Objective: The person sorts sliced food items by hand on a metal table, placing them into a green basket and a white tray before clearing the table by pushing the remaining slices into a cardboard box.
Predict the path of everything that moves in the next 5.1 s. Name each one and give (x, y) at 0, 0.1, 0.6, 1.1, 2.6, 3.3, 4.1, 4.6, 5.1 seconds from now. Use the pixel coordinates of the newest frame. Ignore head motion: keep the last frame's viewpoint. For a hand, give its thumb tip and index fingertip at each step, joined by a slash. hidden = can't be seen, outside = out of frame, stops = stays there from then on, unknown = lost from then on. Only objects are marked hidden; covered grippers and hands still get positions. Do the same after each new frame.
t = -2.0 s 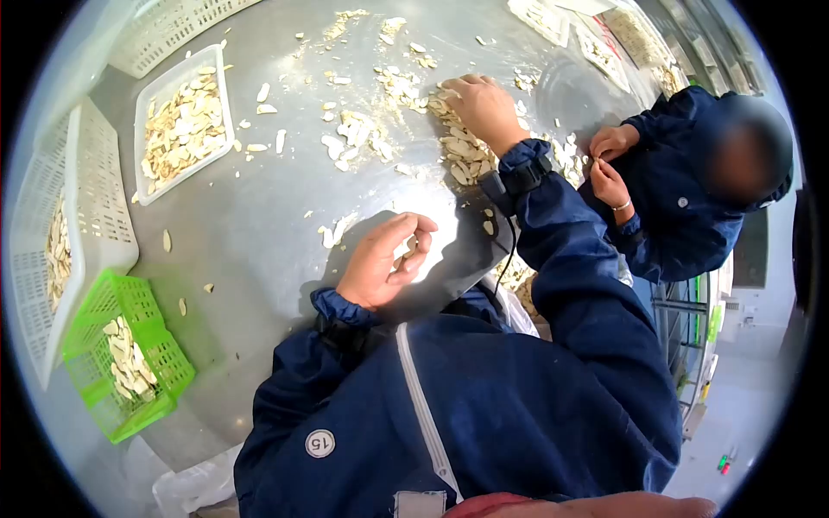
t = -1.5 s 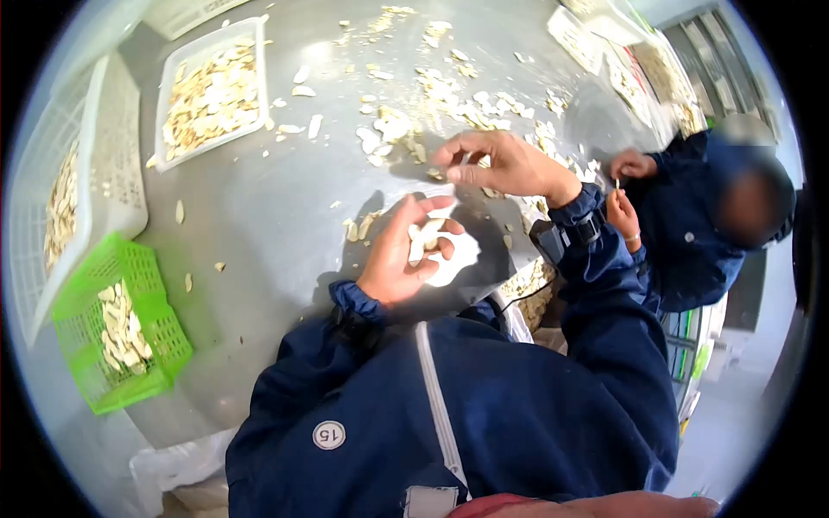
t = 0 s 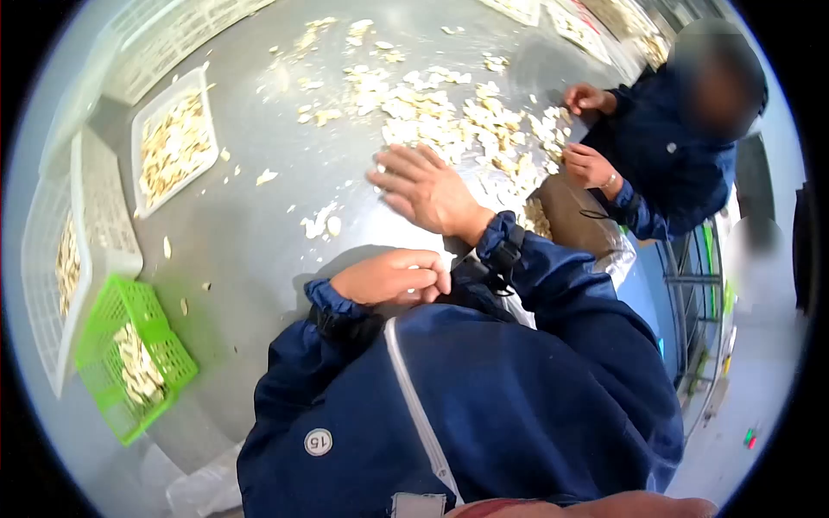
handful of pale slices: (413, 285) (413, 281) hidden hidden hidden hidden hidden (375, 233) (313, 257)
loose pile of pale slices: (453, 124) (456, 119) (468, 115) (454, 109) (458, 110) (458, 115) (449, 111) stops
left hand: (439, 278)/(446, 291) (435, 273)/(444, 285) (426, 256)/(436, 268) (422, 248)/(434, 259) (419, 239)/(434, 248) (423, 243)/(435, 254) (436, 284)/(442, 301) (350, 192)/(383, 191) (296, 231)/(312, 233)
right hand: (390, 199)/(373, 174) (427, 170)/(420, 144) (525, 177)/(525, 162) (470, 150)/(461, 132) (479, 160)/(476, 137) (440, 158)/(439, 129) (339, 248)/(306, 228) (454, 217)/(446, 186) (443, 230)/(433, 215)

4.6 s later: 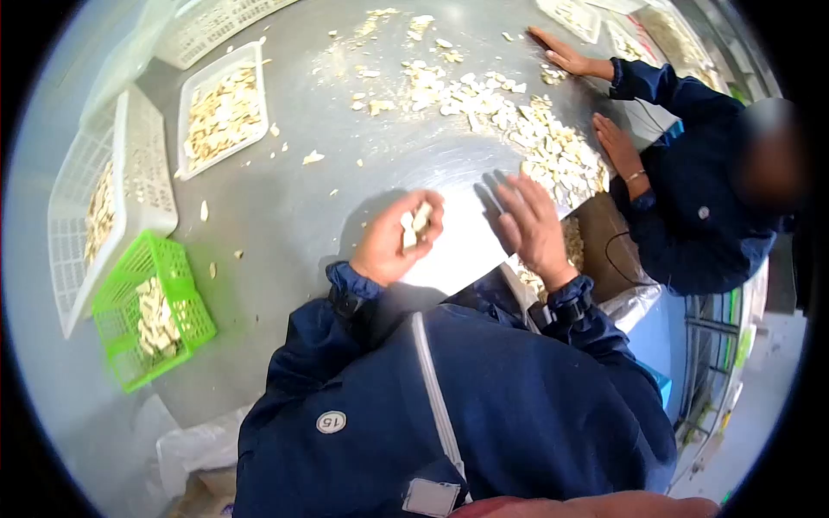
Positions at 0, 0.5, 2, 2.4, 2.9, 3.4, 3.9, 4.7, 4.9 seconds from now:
handful of pale slices: (414, 225) (350, 238) hidden hidden hidden hidden hidden hidden hidden
left hand: (397, 181)/(429, 186) (338, 211)/(353, 214) (281, 343)/(279, 313) (292, 349)/(286, 312) (292, 351)/(285, 315) (300, 357)/(295, 322) (291, 352)/(291, 323) (301, 355)/(304, 326) (301, 356)/(304, 327)
right hand: (494, 224)/(491, 192) (481, 234)/(474, 218) (451, 216)/(434, 196) (461, 221)/(441, 207) (444, 218)/(436, 192) (444, 215)/(444, 187) stops

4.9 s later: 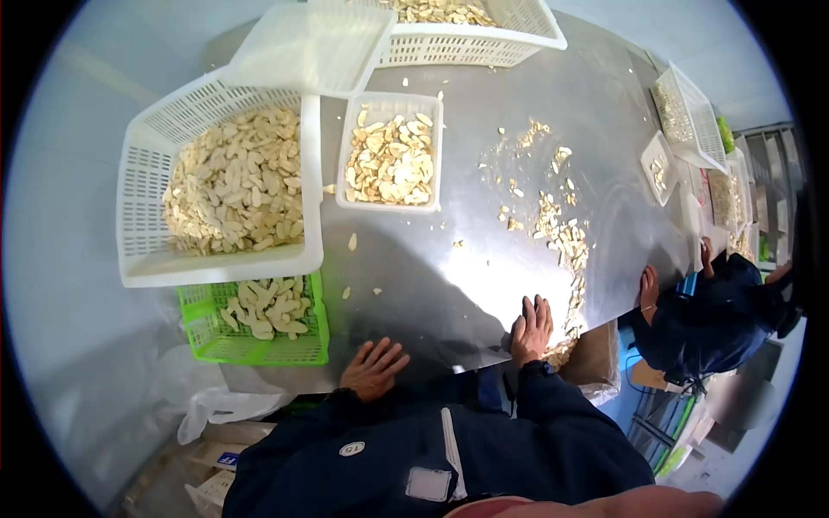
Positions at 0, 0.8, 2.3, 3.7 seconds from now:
small white plastic tray of slices: (390, 154) (390, 154) (390, 154) outside
left hand: (391, 374)/(406, 359) (279, 239)/(299, 203) (179, 263)/(181, 251) (348, 332)/(356, 321)
right hand: (522, 320)/(526, 301) (523, 321)/(528, 299) (521, 279)/(528, 260) (628, 60)/(623, 68)

